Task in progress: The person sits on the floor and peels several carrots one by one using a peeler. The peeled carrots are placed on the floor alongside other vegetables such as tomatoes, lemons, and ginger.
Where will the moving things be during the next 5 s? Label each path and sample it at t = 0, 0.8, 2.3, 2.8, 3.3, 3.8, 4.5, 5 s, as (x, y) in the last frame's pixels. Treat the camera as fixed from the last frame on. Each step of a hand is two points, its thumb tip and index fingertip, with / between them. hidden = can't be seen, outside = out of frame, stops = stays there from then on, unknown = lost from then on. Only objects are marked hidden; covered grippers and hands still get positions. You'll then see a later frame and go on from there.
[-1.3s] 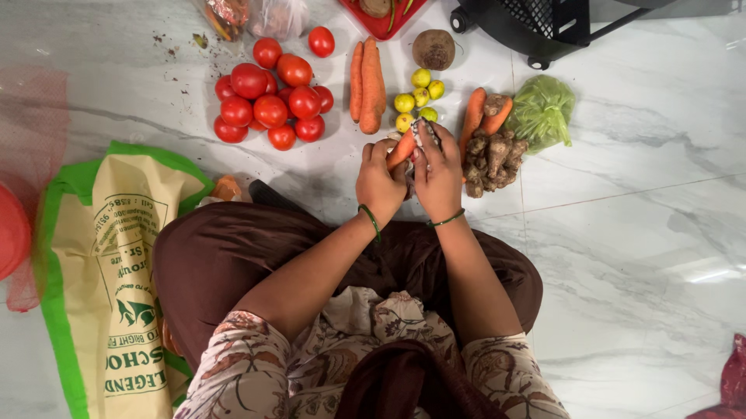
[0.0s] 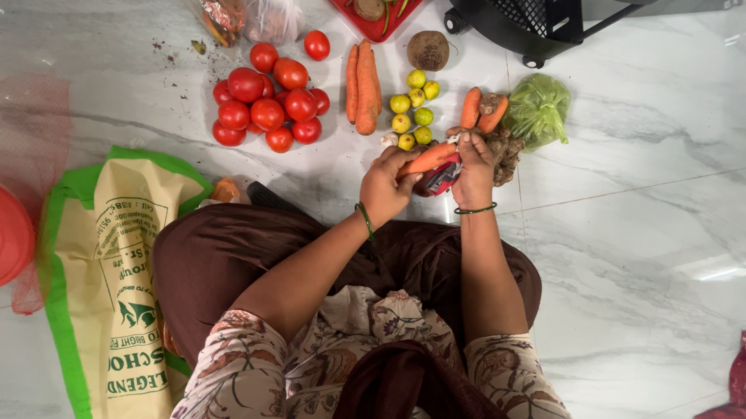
orange carrot: (424, 162) (399, 146) (406, 157) (420, 166) (418, 166) (409, 163) (394, 146) (409, 165)
red, black and white patterned cloth: (443, 175) (405, 160) (421, 151) (445, 162) (441, 165) (424, 147) (398, 158) (430, 143)
left hand: (419, 175)/(417, 155) (383, 141)/(398, 139) (391, 133)/(415, 156) (420, 149)/(424, 177) (416, 147)/(421, 173) (397, 139)/(420, 150) (357, 127)/(404, 124) (411, 148)/(423, 160)
right hand: (465, 134)/(453, 134) (399, 170)/(393, 148) (419, 157)/(405, 141) (460, 133)/(455, 119) (440, 141)/(450, 118) (425, 151)/(427, 121) (391, 178)/(384, 156) (433, 157)/(419, 135)

